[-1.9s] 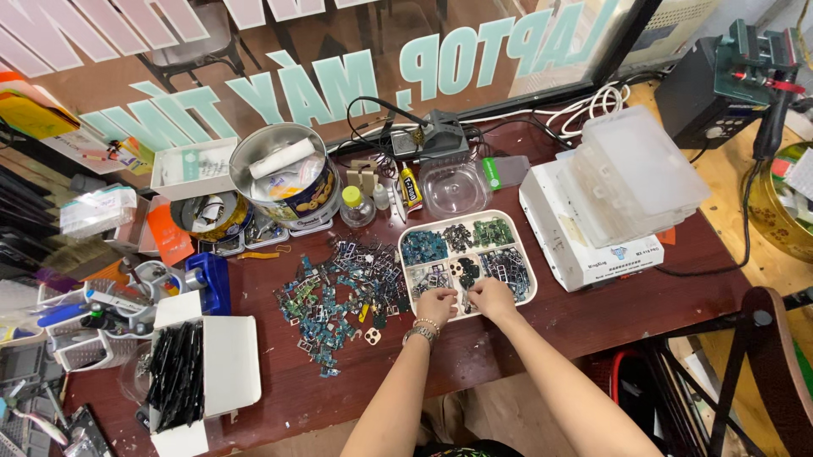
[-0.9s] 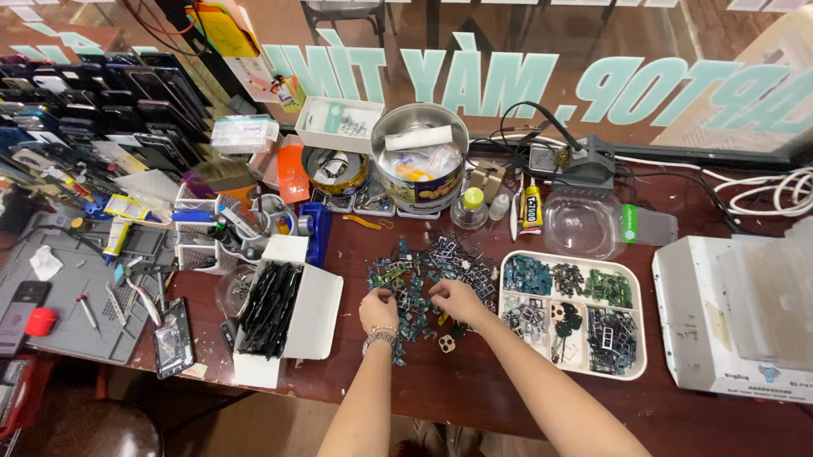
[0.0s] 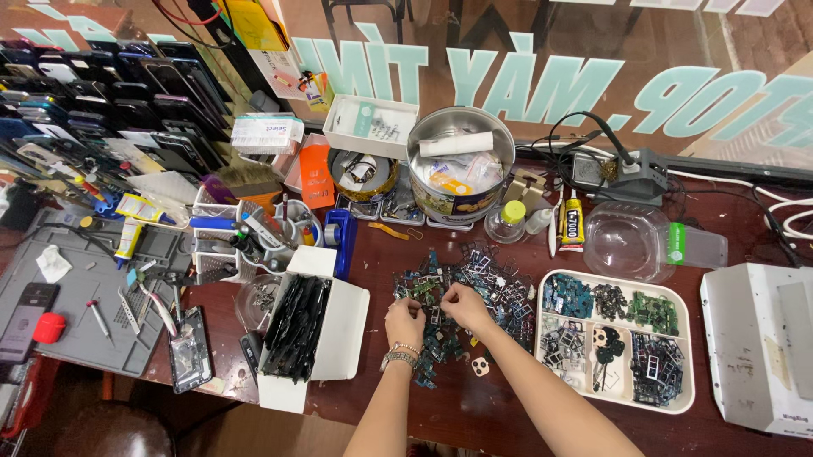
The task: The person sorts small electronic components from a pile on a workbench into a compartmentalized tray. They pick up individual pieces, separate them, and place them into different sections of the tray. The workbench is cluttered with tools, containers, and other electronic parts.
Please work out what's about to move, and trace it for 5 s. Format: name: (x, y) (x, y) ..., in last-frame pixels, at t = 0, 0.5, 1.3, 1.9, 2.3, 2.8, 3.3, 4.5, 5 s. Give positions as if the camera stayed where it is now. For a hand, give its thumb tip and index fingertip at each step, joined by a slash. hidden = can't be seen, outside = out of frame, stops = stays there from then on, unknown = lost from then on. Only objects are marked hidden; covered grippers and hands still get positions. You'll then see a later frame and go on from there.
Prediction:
small yellow strip: (474, 340) (474, 340) (474, 340) (474, 340) (474, 340) (474, 340) (474, 341) (485, 332) (432, 314)
left hand: (419, 311)/(417, 307) (433, 299)/(435, 298) (528, 333)/(525, 331) (599, 358)/(600, 353) (571, 338)/(573, 332) (467, 341)/(467, 340) (472, 358)/(465, 349) (487, 340)/(479, 337) (427, 339)/(425, 338)
right hand: (443, 306)/(447, 304) (453, 292)/(448, 284) (548, 329)/(545, 328) (626, 354)/(629, 346) (614, 346)/(618, 334) (501, 351)/(493, 346) (495, 355)/(482, 345) (496, 337)/(489, 326) (445, 328)/(442, 322)

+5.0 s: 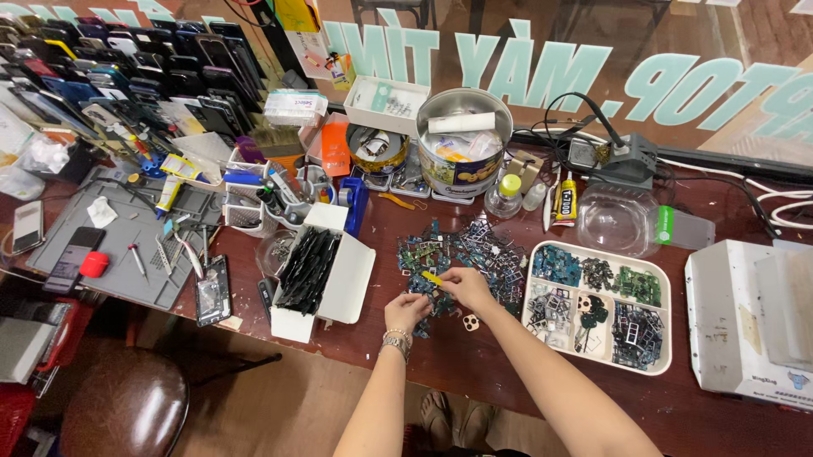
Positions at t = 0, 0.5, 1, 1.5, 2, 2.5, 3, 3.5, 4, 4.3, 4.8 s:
small yellow strip: (432, 278) (370, 242) stops
silver SIM tray: hidden hidden (429, 269) (432, 260) (454, 260) (495, 263) (542, 283) (556, 298) hidden hidden hidden
left hand: (425, 298)/(423, 297) (412, 289)/(409, 287) (404, 267)/(398, 269) (422, 261)/(417, 260) (454, 263)/(452, 262) (491, 264)/(488, 260) (535, 282)/(535, 278) (542, 299)/(545, 299) (505, 289)/(510, 287) (438, 273)/(438, 272) (407, 262)/(402, 257)
right hand: (441, 286)/(440, 281) (429, 278)/(430, 281) (435, 273)/(434, 274) (437, 258)/(432, 255) (459, 264)/(454, 261) (504, 266)/(495, 260) (550, 286)/(541, 280) (566, 308)/(563, 298) (550, 299)/(547, 293) (485, 279)/(482, 275) (451, 272)/(447, 267)

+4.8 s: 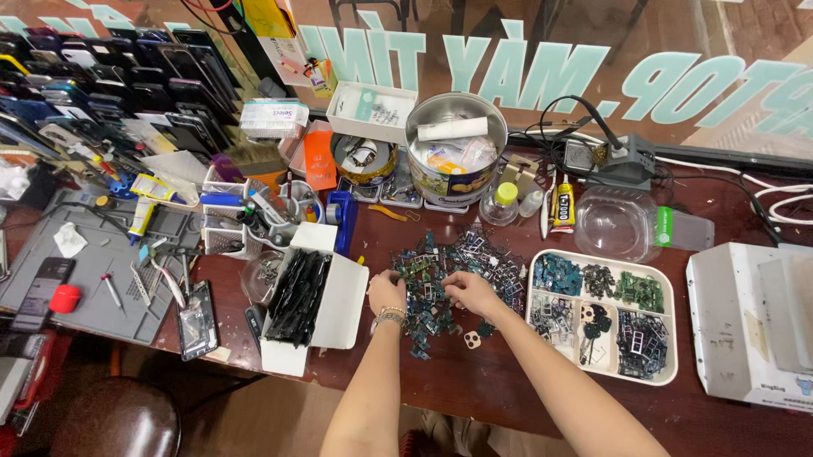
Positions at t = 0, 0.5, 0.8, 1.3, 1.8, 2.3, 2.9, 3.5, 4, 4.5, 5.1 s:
small green circuit board: hidden hidden hidden hidden hidden (499, 284) (543, 278) (564, 271) (613, 280) (664, 293) (660, 289)
left hand: (401, 281)/(396, 276) (416, 273)/(410, 270) (442, 276)/(438, 274) (438, 274)/(427, 271) (451, 288)/(438, 277) (499, 284)/(482, 276) (544, 280)/(539, 277) (552, 284)/(557, 273) (604, 283)/(605, 273) (637, 308)/(643, 295) (637, 320)/(645, 307)
right hand: (448, 291)/(444, 285) (443, 281)/(439, 278) (448, 265)/(446, 269) (469, 267)/(466, 272) (476, 278)/(475, 280) (512, 279)/(510, 281) (563, 276)/(569, 272) (570, 266)/(575, 266) (607, 284)/(608, 281) (673, 302)/(686, 292) (669, 307)/(668, 291)

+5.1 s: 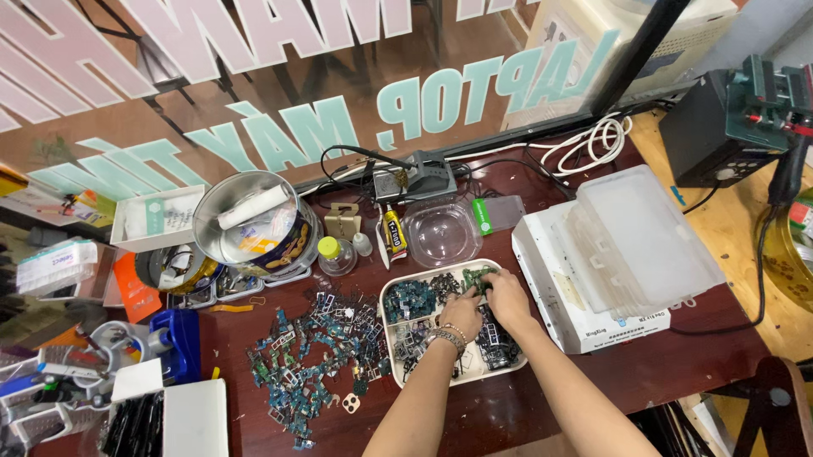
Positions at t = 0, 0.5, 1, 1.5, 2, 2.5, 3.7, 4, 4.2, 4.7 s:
dark SIM tray: hidden hidden hidden hidden hidden (358, 320) (355, 324) (368, 325) (379, 330) (488, 331)
left hand: (475, 314)/(480, 298) (402, 318)/(405, 311) (322, 342)/(321, 336) (323, 333)/(324, 329) (337, 327)/(341, 324) (334, 335)/(327, 331) (347, 337)/(347, 335) (346, 343)/(345, 339) (380, 340)/(379, 338) (458, 348)/(461, 339)
right hand: (489, 292)/(484, 278) (409, 306)/(406, 296) (345, 318)/(345, 310) (339, 319)/(342, 310) (339, 334)/(339, 328) (359, 325)/(359, 315) (358, 325)/(358, 321) (372, 325)/(372, 324) (382, 333)/(381, 331) (488, 337)/(489, 333)

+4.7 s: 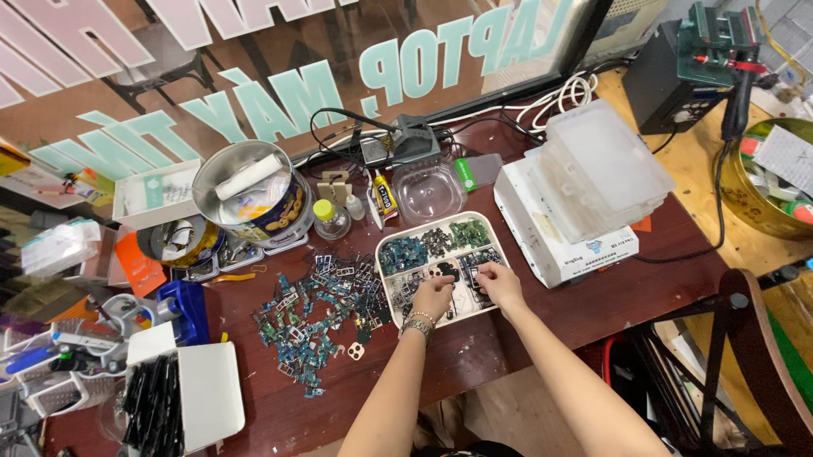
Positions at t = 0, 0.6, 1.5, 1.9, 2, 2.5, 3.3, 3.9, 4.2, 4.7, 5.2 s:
small blue circuit board: hidden hidden hidden hidden hidden (311, 297) (383, 267) (383, 246) (395, 235) hidden hidden
left hand: (449, 288)/(451, 281) (443, 282)/(447, 276) (304, 328)/(306, 324) (303, 332)/(300, 325) (304, 335)/(300, 323) (304, 306)/(298, 307) (382, 270)/(381, 268) (383, 250)/(377, 248) (401, 237)/(396, 235) (350, 269)/(347, 268) (277, 333)/(275, 330)
right hand: (476, 275)/(476, 272) (452, 275)/(459, 268) (336, 320)/(333, 309) (332, 309)/(332, 302) (332, 306)/(331, 292) (324, 286)/(320, 284) (387, 271)/(388, 269) (433, 235)/(434, 231) (427, 233)/(426, 225) (370, 258)/(374, 259) (313, 322)/(312, 315)

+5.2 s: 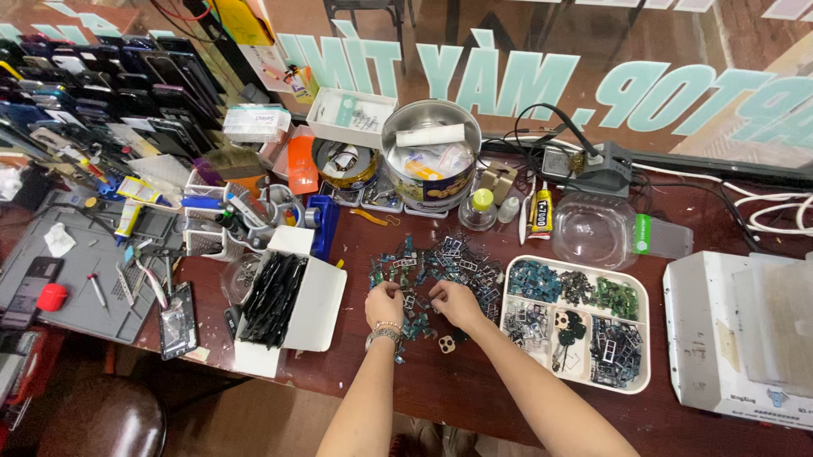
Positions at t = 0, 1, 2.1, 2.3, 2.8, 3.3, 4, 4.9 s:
left hand: (398, 292)/(397, 288) (412, 288)/(409, 290) (515, 324)/(515, 327) (499, 320)/(502, 322) (416, 299)/(416, 295) (433, 313)/(433, 307) (444, 292)/(444, 292) (549, 326)/(552, 326)
right hand: (434, 303)/(434, 295) (431, 287)/(438, 286) (532, 334)/(533, 327) (511, 314)/(513, 306) (454, 313)/(449, 301) (454, 313)/(455, 298) (467, 293)/(465, 283) (578, 339)/(578, 331)

